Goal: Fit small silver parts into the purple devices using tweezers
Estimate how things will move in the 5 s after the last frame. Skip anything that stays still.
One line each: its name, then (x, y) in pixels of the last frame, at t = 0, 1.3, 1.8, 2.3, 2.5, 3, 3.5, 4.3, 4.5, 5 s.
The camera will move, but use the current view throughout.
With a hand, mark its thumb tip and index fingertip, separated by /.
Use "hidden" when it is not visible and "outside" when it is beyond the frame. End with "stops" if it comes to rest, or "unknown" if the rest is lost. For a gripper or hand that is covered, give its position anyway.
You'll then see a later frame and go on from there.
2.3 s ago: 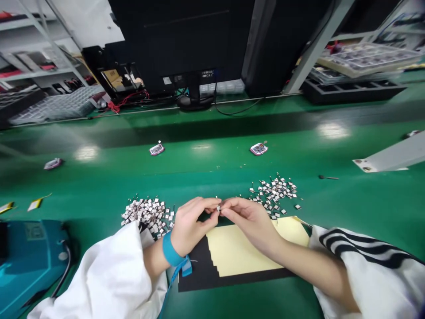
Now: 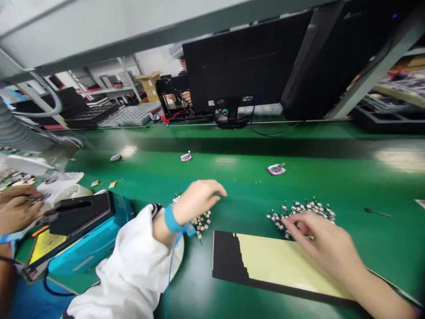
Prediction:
small silver part: hidden hidden hidden hidden hidden (220, 208) (220, 208) (220, 208) (220, 208) (241, 222)

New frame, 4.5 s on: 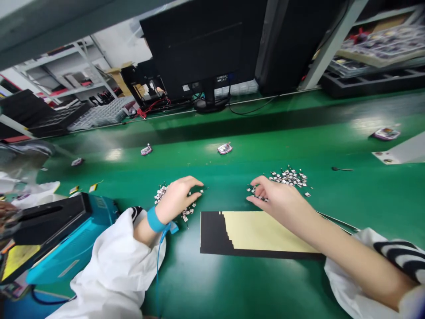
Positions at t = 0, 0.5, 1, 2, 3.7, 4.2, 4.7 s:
small silver part: (201, 191) (221, 199) (225, 202) (225, 205) hidden hidden hidden
small silver part: hidden hidden hidden hidden hidden (225, 207) (218, 200)
left hand: (203, 195)/(208, 189) (223, 203)/(219, 200) (227, 205)/(230, 199) (223, 207)/(226, 195) unknown
right hand: (250, 197)/(252, 190) (226, 231)/(225, 215) (225, 229)/(227, 222) (228, 209)/(229, 211) (224, 236)/(229, 228) (224, 238)/(225, 227) unknown

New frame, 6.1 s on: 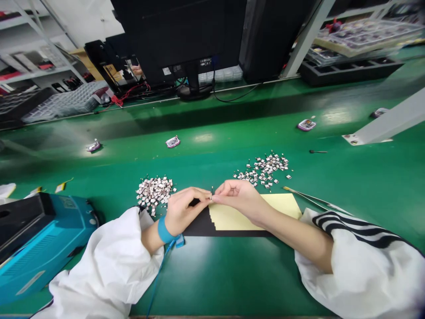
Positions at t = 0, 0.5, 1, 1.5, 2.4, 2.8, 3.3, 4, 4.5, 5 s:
small silver part: (211, 197) (219, 202) hidden hidden hidden hidden hidden hidden hidden hidden
small silver part: hidden hidden hidden hidden (205, 188) (210, 189) (209, 193) (206, 195) stops
left hand: (209, 202)/(205, 204) (213, 206)/(211, 204) (181, 197)/(189, 195) (185, 186)/(191, 180) (206, 191)/(205, 180) (208, 196)/(212, 189) (207, 196)/(210, 192) (204, 196)/(202, 195) (204, 195)/(204, 195) (207, 198)/(206, 198)
right hand: (213, 202)/(223, 200) (220, 202)/(224, 193) (208, 212)/(207, 201) (206, 209)/(209, 206) (212, 189)/(215, 174) (211, 190)/(214, 169) (209, 193)/(208, 176) (207, 196)/(208, 196) (207, 197)/(208, 199) (206, 200)/(211, 198)

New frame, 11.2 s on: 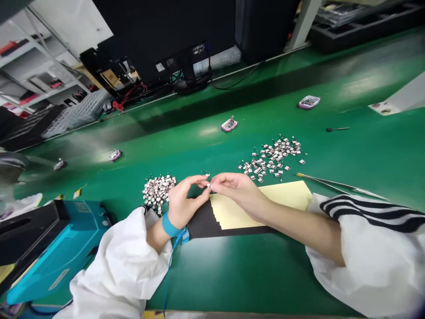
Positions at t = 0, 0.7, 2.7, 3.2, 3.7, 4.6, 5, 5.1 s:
small silver part: (207, 175) (207, 175) (207, 175) (207, 175) (207, 175) (219, 176) (218, 175) (216, 173)

